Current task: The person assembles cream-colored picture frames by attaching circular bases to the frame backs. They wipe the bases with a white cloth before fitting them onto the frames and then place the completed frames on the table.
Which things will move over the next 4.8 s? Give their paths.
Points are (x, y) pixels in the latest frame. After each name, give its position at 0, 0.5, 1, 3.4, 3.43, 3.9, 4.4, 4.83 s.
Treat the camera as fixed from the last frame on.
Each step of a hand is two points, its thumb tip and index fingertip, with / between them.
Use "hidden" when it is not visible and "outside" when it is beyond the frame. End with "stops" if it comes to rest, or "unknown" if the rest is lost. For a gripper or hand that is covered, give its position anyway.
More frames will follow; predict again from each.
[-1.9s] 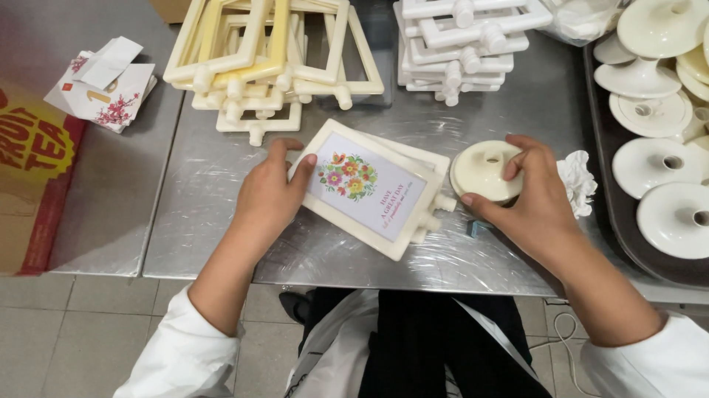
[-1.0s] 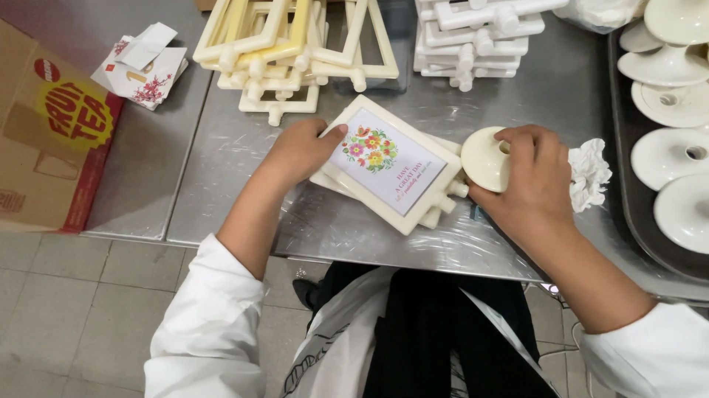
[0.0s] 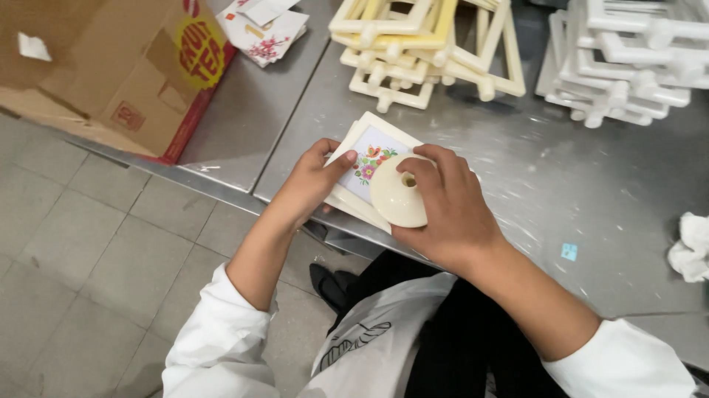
stack of cream frames with floral card: (374, 171) (272, 130) (242, 132) (254, 127) stops
glossy cream round base: (404, 190) (294, 118) (256, 112) (246, 109) stops
crumpled white cloth: (691, 248) (691, 248) (691, 248) (691, 248) (691, 248) outside outside outside
left hand: (355, 151)/(349, 159) (228, 121)/(231, 133) (190, 148)/(195, 148) (585, 199)/(584, 179) (593, 204)/(593, 184) (652, 266)/(650, 249) (651, 59)/(685, 46) (666, 242)/(659, 233)
right hand: (398, 230)/(405, 170) (299, 169)/(306, 98) (312, 185)/(306, 133) outside outside outside/(706, 271) outside outside

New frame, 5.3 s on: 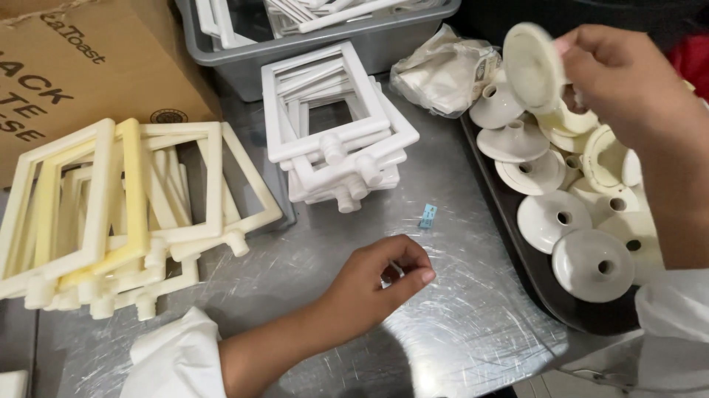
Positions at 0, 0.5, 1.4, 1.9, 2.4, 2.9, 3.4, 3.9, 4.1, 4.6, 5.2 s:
crumpled white cloth: hidden hidden (455, 256) (472, 226) (418, 242) (449, 249) (414, 280) (426, 275) (424, 277) (418, 280) (418, 296)
off-white round base: (534, 69) (489, 133) (400, 263) (389, 252) (405, 288) (421, 284) (402, 294) (414, 294) (411, 295) (406, 293) (411, 283)
left hand: (432, 274)/(427, 275) (439, 280)/(435, 294) (366, 223)/(410, 210) (367, 224)/(394, 200) (378, 254)/(411, 220) (400, 246)/(443, 232) (401, 254)/(437, 268) (407, 256)/(428, 274) (407, 254)/(430, 271) (402, 258)/(428, 271) (398, 262)/(433, 283)

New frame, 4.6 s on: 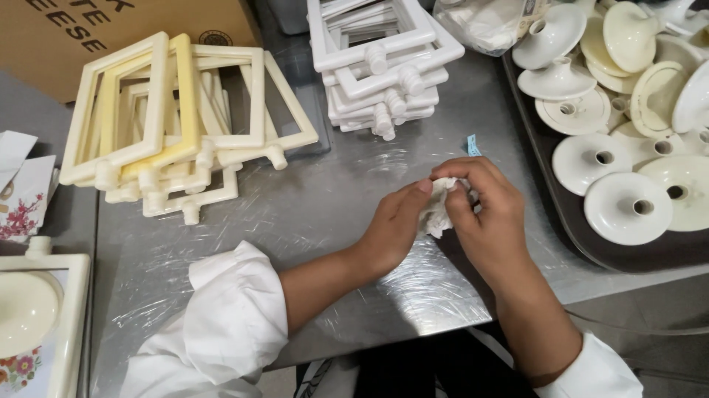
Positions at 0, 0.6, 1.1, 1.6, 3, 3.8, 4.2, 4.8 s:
crumpled white cloth: (440, 207) (439, 221) (441, 234) (448, 210) (428, 225) hidden hidden hidden
off-white round base: (428, 217) (434, 201) (430, 197) (432, 202) (435, 204) (460, 213) (447, 191) (447, 199)
left hand: (426, 185)/(450, 201) (423, 182)/(455, 205) (420, 167)/(454, 178) (422, 181)/(452, 167) (414, 171)/(456, 170) (472, 270)/(477, 178) (441, 197)/(457, 174) (443, 205)/(464, 181)
right hand: (457, 180)/(439, 172) (458, 183)/(438, 170) (465, 185)/(460, 157) (458, 206)/(469, 188) (444, 235)/(434, 226) (445, 233)/(459, 182) (441, 246)/(453, 199) (444, 245)/(454, 200)

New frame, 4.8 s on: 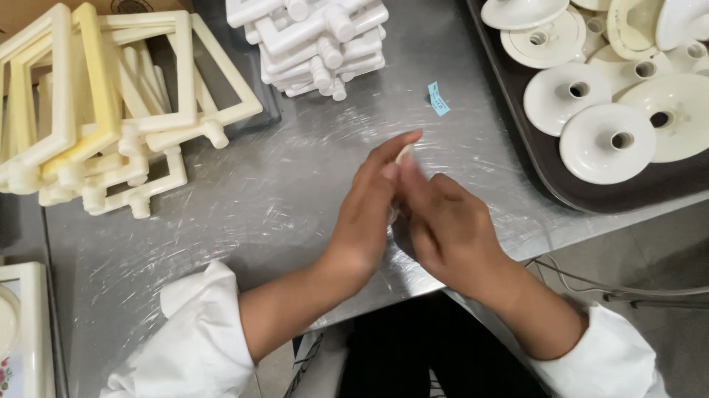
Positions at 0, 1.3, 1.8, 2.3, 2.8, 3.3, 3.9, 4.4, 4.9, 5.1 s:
crumpled white cloth: hidden (376, 184) (439, 120) (424, 82) outside (393, 154) (347, 145) (312, 165) (356, 178) (355, 140)
off-white round base: (401, 160) (370, 161) (345, 148) (349, 160) (346, 144) (360, 159) (321, 166) (317, 165) (312, 164) (343, 192)
left hand: (394, 167)/(420, 138) (341, 148)/(391, 146) (314, 139)/(341, 118) (314, 145)/(353, 130) (347, 141)/(342, 123) (354, 147)/(351, 121) (302, 138)/(341, 107) (283, 142)/(336, 117) (272, 129)/(329, 95) (306, 152)/(346, 114)
right hand: (409, 210)/(409, 160) (402, 187)/(382, 176) (438, 96)/(434, 86) outside (344, 25)/(326, 11) (407, 135)/(383, 127) (338, 180)/(339, 148) (332, 181)/(316, 168) (339, 249)/(343, 185) (340, 230)/(344, 150)

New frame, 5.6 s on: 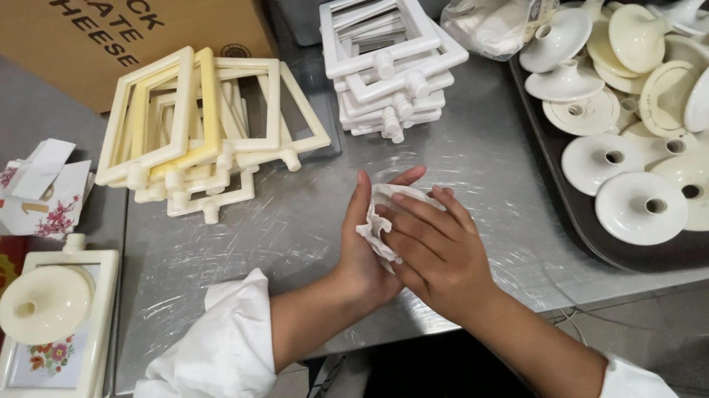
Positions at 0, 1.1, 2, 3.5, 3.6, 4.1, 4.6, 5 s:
crumpled white cloth: (385, 221) (389, 238) (403, 204) (442, 223) (442, 223) (458, 209) (450, 216) (454, 217)
off-white round base: hidden (372, 201) (395, 220) (431, 224) (424, 244) (431, 233) (428, 241) (428, 238)
left hand: (361, 171)/(421, 172) (341, 165)/(378, 145) (365, 184)/(397, 173) (403, 203)/(445, 198) (405, 205)/(431, 232) (411, 206)/(431, 234) (419, 207)/(433, 239) (421, 213)/(428, 242)
right hand: (396, 252)/(383, 238) (375, 300)/(389, 238) (382, 236)/(408, 207) (431, 223)/(429, 213) (423, 223)/(432, 211) (434, 209)/(432, 198) (427, 218)/(425, 202) (433, 217)/(425, 205)

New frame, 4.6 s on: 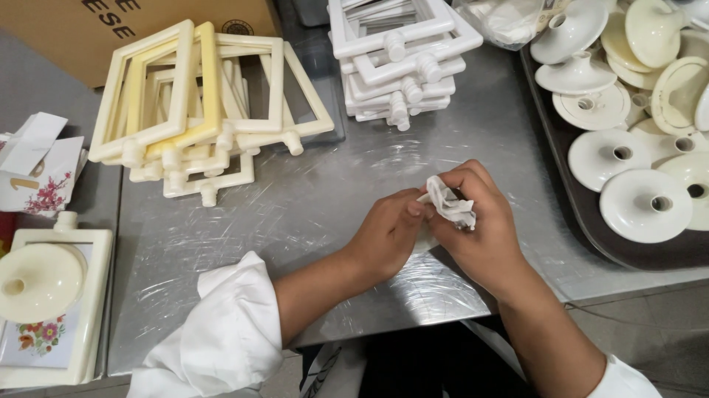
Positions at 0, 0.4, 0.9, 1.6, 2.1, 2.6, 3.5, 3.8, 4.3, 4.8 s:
crumpled white cloth: (450, 203) (455, 204) (463, 196) (394, 208) (385, 222) (374, 263) (443, 223) (473, 211) (603, 215) (701, 94)
off-white round base: (428, 227) (428, 224) (430, 221) (411, 190) (411, 221) (370, 256) (202, 281) (208, 277) stops
left hand: (420, 192)/(432, 227) (421, 199)/(427, 229) (410, 189)/(430, 229) (377, 175)/(407, 158) (370, 215)/(404, 194) (340, 244)/(372, 215) (248, 265)/(195, 237) (245, 269)/(202, 239) (264, 284)/(194, 248) (406, 299)/(398, 265)
right hand: (427, 205)/(426, 188) (433, 204)/(426, 191) (450, 190)/(434, 174) (390, 228)/(402, 216) (377, 254)/(393, 251) (382, 287)/(396, 284) (452, 243)/(460, 249) (478, 228)/(486, 231) (626, 199)/(647, 225) outside

